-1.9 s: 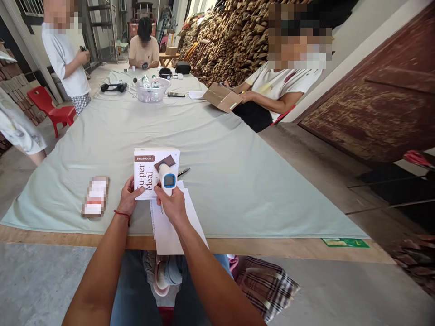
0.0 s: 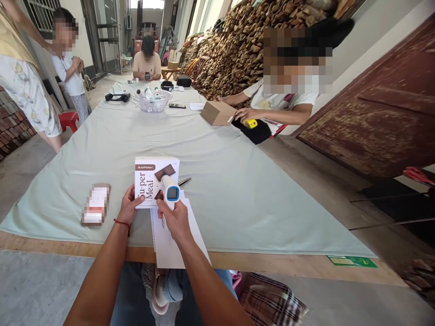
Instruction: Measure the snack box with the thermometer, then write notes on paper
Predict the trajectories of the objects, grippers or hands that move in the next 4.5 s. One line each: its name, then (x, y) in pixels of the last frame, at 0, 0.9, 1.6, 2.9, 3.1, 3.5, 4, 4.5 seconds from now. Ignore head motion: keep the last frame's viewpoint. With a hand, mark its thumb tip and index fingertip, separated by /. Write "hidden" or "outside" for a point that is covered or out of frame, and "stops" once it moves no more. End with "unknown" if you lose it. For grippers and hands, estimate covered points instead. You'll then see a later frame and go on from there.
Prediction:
white Super Meal snack box: (156, 181) (155, 181) (156, 181) (158, 182) (157, 181) (153, 170) (152, 159) (152, 158)
white and blue infrared thermometer: (170, 196) (171, 195) (171, 196) (168, 196) (168, 196) (181, 201) (191, 212) (189, 224)
left hand: (144, 196)/(140, 184) (144, 196)/(140, 184) (144, 196)/(139, 183) (146, 198)/(140, 183) (145, 197)/(139, 183) (145, 186)/(133, 172) (143, 172)/(135, 162) (100, 223)/(75, 210)
right hand: (156, 198)/(160, 202) (158, 198)/(159, 201) (158, 199)/(159, 202) (154, 195)/(157, 202) (154, 198)/(156, 201) (166, 201)/(167, 207) (180, 210)/(175, 208) (178, 222)/(173, 218)

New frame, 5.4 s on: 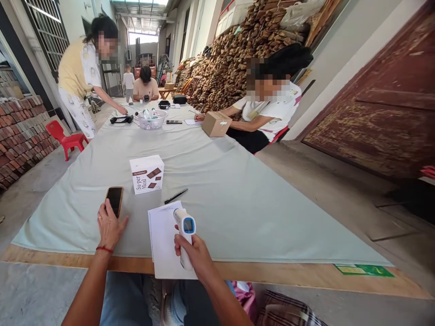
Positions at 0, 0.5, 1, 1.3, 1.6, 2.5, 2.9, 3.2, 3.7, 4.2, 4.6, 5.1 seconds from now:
white and blue infrared thermometer: (186, 234) (183, 232) (181, 237) (188, 234) (197, 225) (227, 214) stops
black pen: (176, 197) (176, 197) (176, 197) (176, 197) (176, 197) (181, 195) (180, 199) (181, 199) (181, 204) (183, 199) (195, 195) (193, 201)
stack of white paper sheets: (170, 242) (172, 240) (163, 229) (164, 228) (165, 228) (166, 229) (162, 226) (160, 225) (159, 228) (177, 227) stops
left hand: (125, 216)/(108, 199) (153, 216)/(152, 207) (145, 206)/(147, 203) unknown
right hand: (175, 233)/(172, 229) (174, 231)/(173, 238) (167, 235)/(169, 237) (166, 239)/(165, 232) (183, 226)/(182, 219) (189, 197)/(185, 197) (168, 204)/(168, 203) (167, 202)/(168, 206) (168, 203)/(172, 211) (180, 203)/(183, 207) (190, 194)/(193, 201) (180, 194)/(178, 196)

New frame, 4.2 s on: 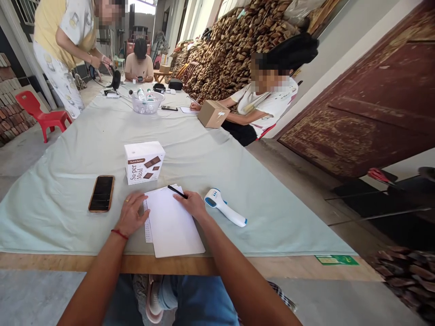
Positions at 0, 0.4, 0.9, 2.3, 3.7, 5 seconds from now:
black pen: (178, 192) (192, 188) (191, 195) (169, 197) (166, 197) (165, 197)
left hand: (147, 211)/(148, 199) (153, 219)/(154, 206) (152, 217)/(153, 204) stops
right hand: (174, 196)/(177, 200) (186, 187)/(188, 193) (178, 187)/(174, 189) (155, 196)/(154, 198) stops

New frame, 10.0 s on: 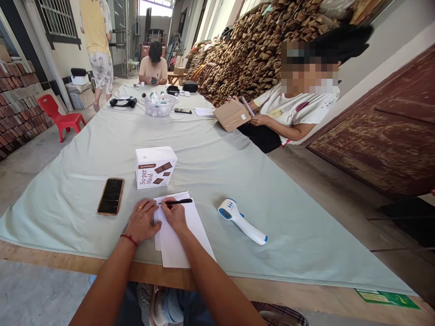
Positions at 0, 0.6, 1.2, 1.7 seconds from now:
black pen: (177, 201) (179, 201) (183, 205) (178, 212)
right hand: (164, 202)/(163, 203) (165, 202)/(164, 203) (169, 198)/(166, 197) (188, 208)/(178, 195)

